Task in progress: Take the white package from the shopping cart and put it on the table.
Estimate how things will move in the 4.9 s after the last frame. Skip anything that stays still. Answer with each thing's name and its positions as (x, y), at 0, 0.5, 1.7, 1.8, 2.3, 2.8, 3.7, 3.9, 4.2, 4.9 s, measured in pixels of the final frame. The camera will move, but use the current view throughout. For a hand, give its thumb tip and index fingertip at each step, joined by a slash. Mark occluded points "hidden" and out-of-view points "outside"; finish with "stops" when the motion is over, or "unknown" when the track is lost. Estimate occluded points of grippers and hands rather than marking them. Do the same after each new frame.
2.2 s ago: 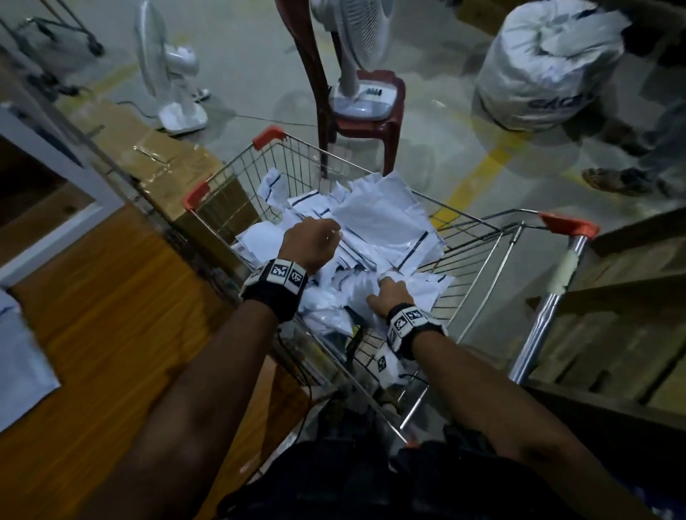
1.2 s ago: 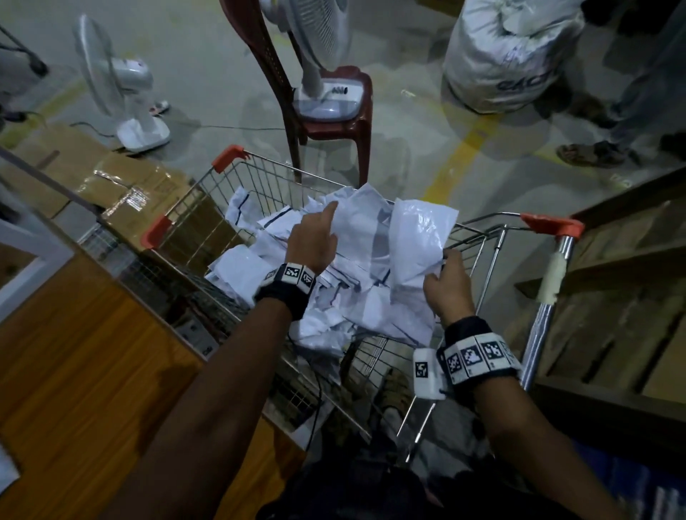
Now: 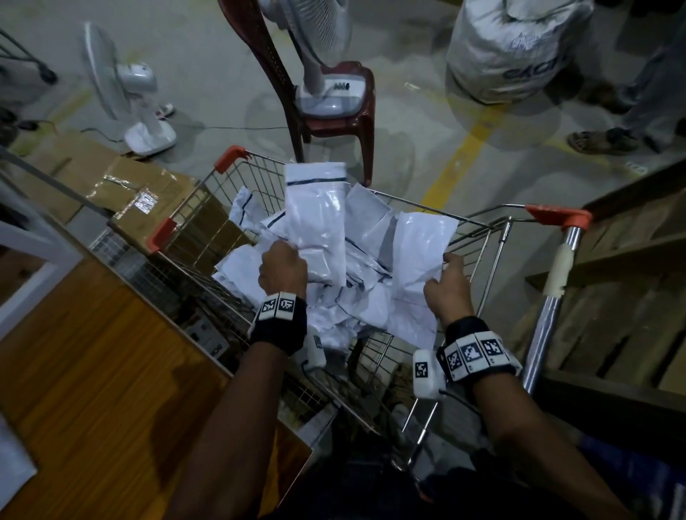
white plastic package: (418, 273) (393, 264) (376, 247) (377, 235) (302, 261) (191, 475) outside outside outside outside
white package with black stripe: (317, 223) (304, 241) (289, 233) (276, 234) (182, 294) outside outside outside outside outside
left hand: (290, 249)/(288, 255) (302, 250)/(292, 247) (315, 253)/(287, 229) (304, 259)/(275, 232) (207, 362)/(159, 328) outside outside outside outside outside
right hand: (436, 283)/(443, 258) (413, 267)/(419, 243) (359, 278)/(385, 233) (356, 270)/(382, 224) (280, 337)/(294, 268) outside/(154, 496) outside outside outside outside

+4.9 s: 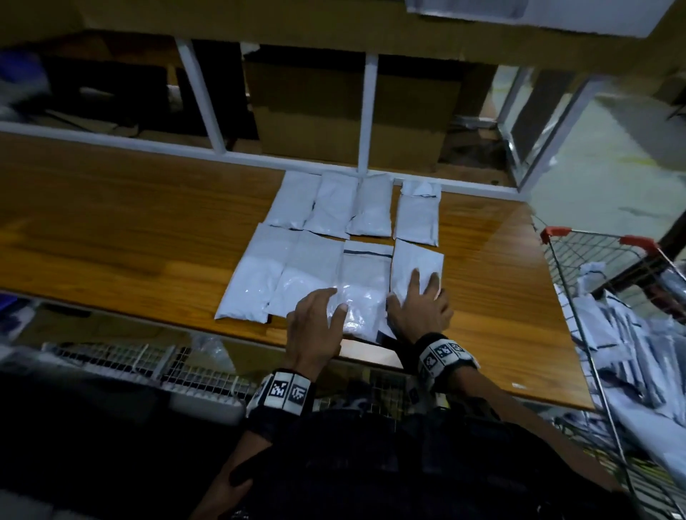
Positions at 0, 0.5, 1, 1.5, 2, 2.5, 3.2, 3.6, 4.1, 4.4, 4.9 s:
white plastic package: (672, 442) (672, 442) (672, 442) (672, 442) (672, 442) (672, 442) (681, 431) (666, 425) (685, 413) outside outside
left hand: (345, 303)/(336, 291) (361, 305)/(356, 292) (405, 327)/(409, 318) (533, 382)/(533, 368) (668, 416)/(667, 398) outside/(681, 339) (656, 332)/(648, 325) (653, 335)/(635, 327) (651, 334)/(634, 326) (648, 321)/(639, 314) (569, 345)/(570, 324)
right hand: (390, 295)/(416, 273) (399, 283)/(421, 265) (477, 344)/(497, 329) (625, 427)/(655, 406) outside outside (656, 424)/(675, 425) (655, 436)/outside (680, 414)/outside outside (677, 403)/outside

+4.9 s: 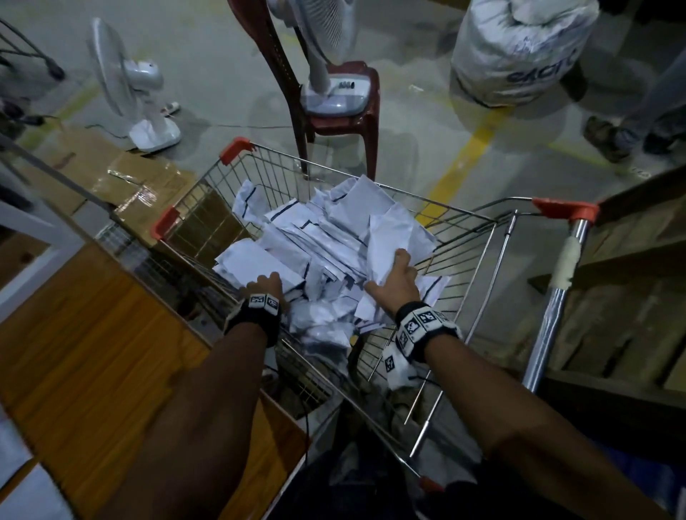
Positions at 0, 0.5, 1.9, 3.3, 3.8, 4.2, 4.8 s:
white plastic package: (386, 257) (386, 266) (387, 266) (366, 314) (356, 504) outside outside
white package with black stripe: (260, 266) (255, 267) (299, 237) (237, 281) (177, 460) outside outside
left hand: (288, 301)/(273, 280) (274, 291)/(266, 271) (324, 260)/(291, 228) (261, 341)/(213, 298) outside outside outside
right hand: (364, 283)/(394, 255) (368, 296)/(399, 260) (365, 297)/(397, 265) (352, 328)/(391, 265) (336, 476)/(359, 389) outside outside

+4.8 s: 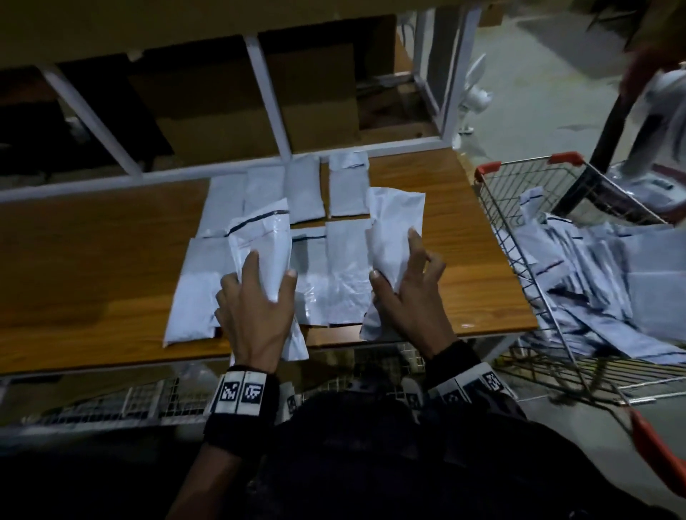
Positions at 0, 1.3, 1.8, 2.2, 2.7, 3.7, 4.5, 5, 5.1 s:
white plastic package: (393, 252) (310, 194) (273, 185) (256, 181) (263, 189) (272, 198) (272, 198) hidden hidden
white package with black stripe: (264, 263) (234, 207) (226, 203) (228, 205) (228, 205) (228, 205) hidden hidden hidden
left hand: (292, 272)/(256, 254) (234, 189)/(222, 187) (211, 188)/(197, 175) (182, 214)/(186, 219) (184, 241)/(186, 235) (305, 254)/(317, 242) (579, 247)/(578, 230) (618, 249)/(615, 236) (607, 259)/(602, 244)
right hand: (377, 274)/(412, 232) (288, 216)/(316, 191) (259, 210)/(286, 182) (240, 188)/(261, 165) (250, 190)/(267, 174) (373, 282)/(403, 256) (648, 280)/outside (640, 305)/(669, 302) (627, 317)/(650, 310)

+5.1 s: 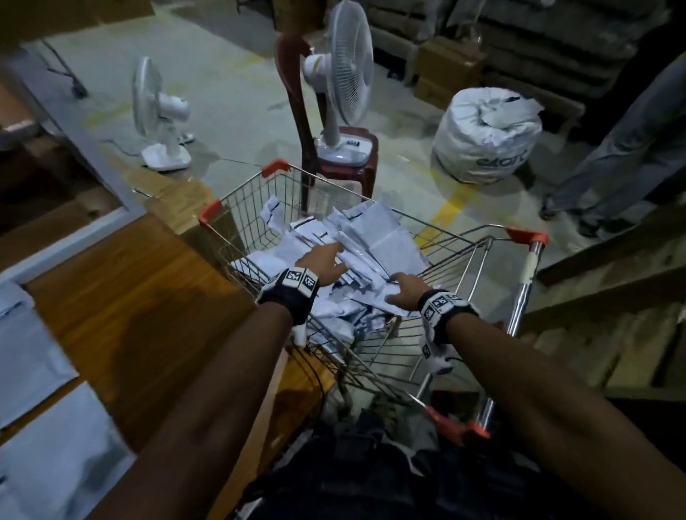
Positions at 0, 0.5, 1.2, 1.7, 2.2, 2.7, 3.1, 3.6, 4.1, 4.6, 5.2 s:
flat white package with black stripe: hidden hidden hidden (387, 304) (399, 274) (394, 243) (391, 249) (378, 252) (379, 268) stops
white package with black stripe: hidden hidden hidden hidden hidden hidden hidden hidden (309, 249) (340, 218) (343, 245)
left hand: (347, 264)/(339, 248) (348, 280)/(338, 268) (352, 278)/(342, 264) (340, 287)/(330, 274) (325, 276)/(313, 266) (327, 272)/(309, 249) (321, 273)/(316, 254) (311, 275)/(321, 260) (308, 252)/(313, 243) (334, 181)/(325, 167) (365, 241)/(328, 220)
right hand: (386, 298)/(394, 278) (375, 310)/(381, 306) (394, 305)/(400, 280) (394, 287)/(395, 276) (420, 269)/(403, 264) (406, 265)/(404, 252) (393, 280)/(398, 268) (389, 284)/(394, 270) (401, 287)/(405, 284) (391, 288)/(402, 280) (370, 287)/(397, 256)

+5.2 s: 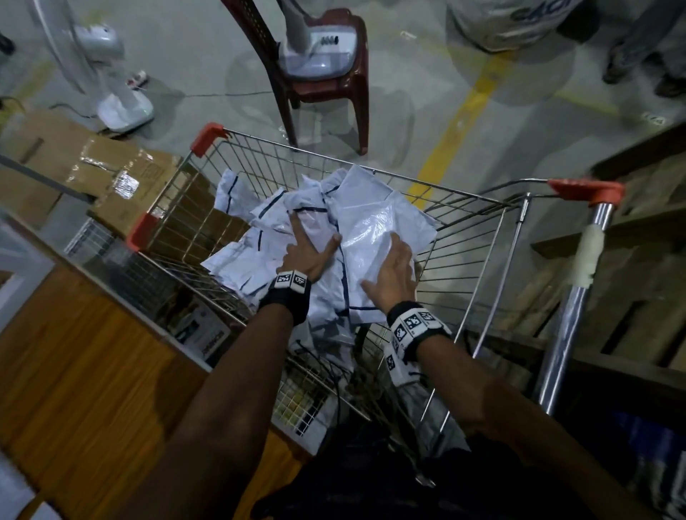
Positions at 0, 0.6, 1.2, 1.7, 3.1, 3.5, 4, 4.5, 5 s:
flat white package with black stripe: (370, 257) (370, 254) (362, 252) (297, 393) outside outside outside outside outside
white package with black stripe: (316, 241) (279, 212) (222, 288) (151, 430) outside outside outside outside outside
left hand: (343, 233)/(292, 207) (309, 224)/(256, 183) (260, 311)/(197, 274) (205, 446)/(116, 422) outside outside outside outside outside
right hand: (363, 283)/(393, 236) (340, 278)/(376, 231) (344, 291)/(374, 233) (286, 419)/(306, 349) outside outside outside outside outside

